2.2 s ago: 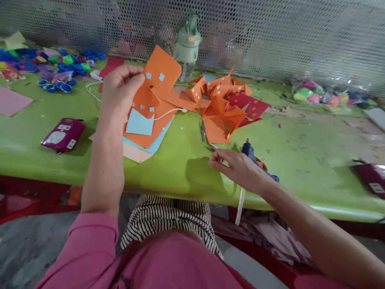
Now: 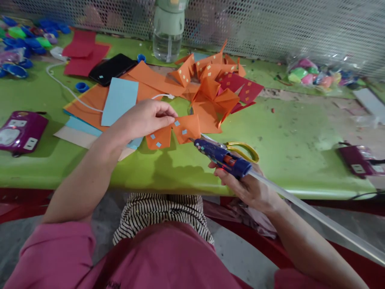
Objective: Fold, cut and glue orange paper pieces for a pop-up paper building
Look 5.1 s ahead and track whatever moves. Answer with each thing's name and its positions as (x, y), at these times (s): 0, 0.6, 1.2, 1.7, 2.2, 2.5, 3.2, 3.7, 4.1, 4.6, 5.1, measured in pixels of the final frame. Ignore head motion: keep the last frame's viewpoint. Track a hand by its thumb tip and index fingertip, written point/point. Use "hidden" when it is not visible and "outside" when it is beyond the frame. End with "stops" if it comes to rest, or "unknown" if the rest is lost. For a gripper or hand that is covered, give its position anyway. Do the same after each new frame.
folded orange paper with blue squares: (174, 130) (174, 130) (174, 130) (175, 131) (173, 157) (174, 168) (112, 209) (159, 198) (177, 164) (186, 158) (179, 142)
blue hot glue gun: (226, 158) (225, 159) (224, 158) (232, 157) (247, 148) (250, 153) stops
left hand: (173, 121)/(176, 120) (174, 120)/(176, 120) (174, 121)/(176, 121) (174, 122)/(176, 121) (175, 148)/(179, 149) (177, 161)/(183, 167) (131, 208)/(118, 233) (169, 186)/(167, 191) (181, 153)/(183, 154) (186, 149)/(189, 149) (176, 133)/(180, 133)
right hand: (215, 168)/(213, 166) (216, 167)/(218, 167) (215, 167)/(218, 171) (220, 166)/(220, 163) (239, 157)/(247, 149) (212, 125)/(211, 129) (149, 118)/(147, 118) (156, 113)/(160, 114) (181, 110)/(188, 119) (110, 73)/(109, 74) (97, 74)/(99, 71)

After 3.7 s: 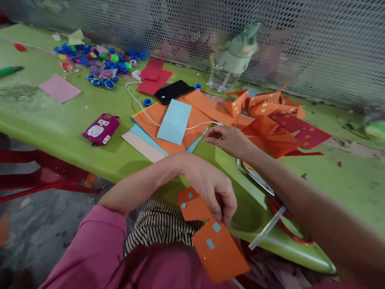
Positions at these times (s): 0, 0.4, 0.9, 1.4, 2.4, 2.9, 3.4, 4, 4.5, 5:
folded orange paper with blue squares: (211, 233) (226, 200) (227, 192) (223, 174) (231, 172) (230, 170) (231, 170) (229, 172) (235, 167) (241, 167)
tiny light blue paper square: (164, 97) (164, 97) (164, 97) (164, 97) (272, 195) (266, 191) (253, 188) (257, 185) (260, 183) (267, 184)
left hand: (222, 223)/(221, 229) (233, 190)/(234, 192) (229, 183)/(231, 184) (222, 164)/(226, 165) (234, 163)/(233, 162) (233, 162)/(231, 160) (236, 164)/(232, 161) (237, 166)/(234, 164) (237, 160)/(236, 159) (239, 157)/(237, 155)
right hand: (204, 139)/(207, 140) (237, 146)/(239, 154) (171, 96)/(169, 97) (159, 95)/(161, 92) (267, 193)/(271, 192) (263, 190)/(263, 187) (253, 187)/(267, 194) (251, 183)/(256, 187) (270, 191)/(290, 183) (264, 179)/(258, 180)

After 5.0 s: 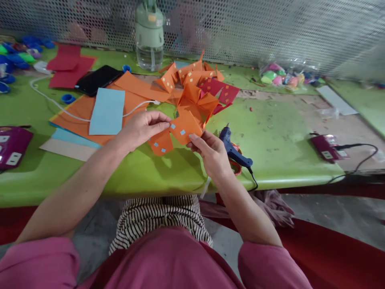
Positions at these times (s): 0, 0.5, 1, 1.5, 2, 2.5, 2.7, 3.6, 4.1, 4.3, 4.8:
folded orange paper with blue squares: (174, 132) (170, 129) (170, 136) (189, 118) (178, 132) (193, 126) (196, 119) (181, 111) stops
tiny light blue paper square: (191, 137) (187, 131) (184, 144) (203, 120) (194, 132) (212, 120) (211, 115) (191, 103) (185, 99) stops
left hand: (170, 123)/(171, 122) (166, 121)/(167, 120) (169, 127)/(171, 126) (184, 143)/(179, 138) (197, 155)/(188, 152) (181, 155)/(179, 146) (167, 145)/(163, 143) (161, 112)/(153, 112) (157, 112)/(149, 113) (158, 112)/(150, 113) (158, 115)/(150, 115)
right hand: (189, 134)/(190, 138) (200, 131)/(192, 135) (201, 129)/(198, 128) (216, 128)/(212, 131) (214, 140)/(209, 142) (230, 123)/(223, 129) (229, 118)/(222, 124) (220, 116)/(218, 119) (207, 123)/(208, 125) (198, 123)/(197, 127) (208, 111)/(198, 119)

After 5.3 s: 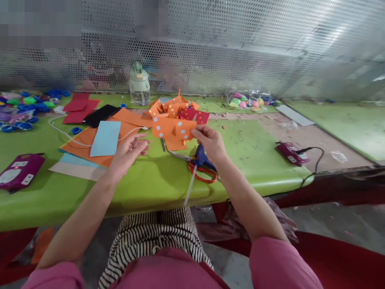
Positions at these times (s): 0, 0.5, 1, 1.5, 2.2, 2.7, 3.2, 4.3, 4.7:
folded orange paper with blue squares: (173, 128) (182, 109) stops
small light blue paper sheet: (105, 138) (105, 138) (105, 138) (105, 137) (72, 121) outside stops
large orange paper sheet: (125, 131) (125, 131) (125, 131) (125, 131) (125, 131) (125, 131) (105, 137) (114, 150) (145, 150)
left hand: (149, 140)/(146, 137) (152, 147)/(150, 148) (154, 164)/(158, 160) (96, 141)/(89, 136) (73, 119)/(66, 115) (106, 160)/(108, 159) (108, 156)/(108, 158) (139, 170)/(146, 167) (157, 196)/(160, 197)
right hand: (192, 129)/(193, 129) (199, 109)/(200, 109) (166, 167)/(171, 176) (159, 183)/(158, 188) (160, 188)/(157, 191) (160, 188)/(157, 191) (183, 179)/(180, 179) (176, 178)/(170, 163) (165, 186)/(159, 180)

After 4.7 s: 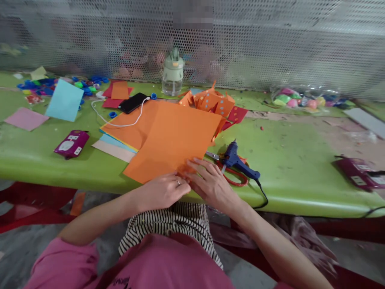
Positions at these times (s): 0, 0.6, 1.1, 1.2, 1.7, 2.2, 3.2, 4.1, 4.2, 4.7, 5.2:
large orange paper sheet: (173, 142) (168, 152) (173, 155) (174, 154) (175, 153) (176, 152) (175, 152) (173, 150) (173, 150) stops
left hand: (182, 189)/(184, 191) (171, 189)/(174, 185) (133, 180)/(137, 177) (128, 176)/(130, 174) (131, 167)/(125, 161) (129, 166)/(125, 163) (126, 169)/(126, 167) (121, 177)/(135, 166) (123, 180)/(141, 167) (200, 196)/(182, 163) (168, 199)/(150, 165)
right hand: (191, 182)/(184, 174) (183, 182)/(177, 175) (188, 176)/(185, 178) (189, 170)/(192, 177) (189, 165)/(194, 171) (189, 164)/(195, 167) (186, 160)/(193, 164) (185, 158)/(191, 156) (186, 159)/(191, 153) (186, 158)/(188, 148) (184, 158)/(187, 147)

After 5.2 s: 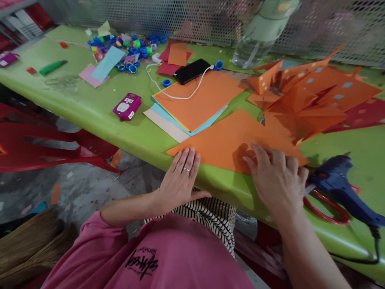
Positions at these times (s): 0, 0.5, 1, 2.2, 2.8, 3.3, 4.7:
blue hot glue gun: (343, 183) (343, 183) (343, 183) (343, 183) (340, 183) outside outside
red-handled scissors: (319, 203) (319, 203) (319, 203) (319, 203) (312, 193) outside outside
yellow-handled scissors: hidden hidden hidden hidden (313, 181) outside outside
large orange paper sheet: (235, 140) (233, 140) (234, 141) (234, 146) (232, 148) (238, 145) (289, 274)
left hand: (213, 198)/(200, 153) (202, 191)/(191, 154) (183, 183)/(170, 151) (214, 192)/(219, 165) (213, 193)/(224, 169) (222, 191)/(224, 162) (261, 212)/(291, 212)
right hand: (248, 158)/(254, 145) (247, 157)/(254, 144) (246, 157)/(254, 144) (230, 199)/(254, 174) (313, 208)/(329, 182) (380, 203)/outside (366, 218)/(346, 200)

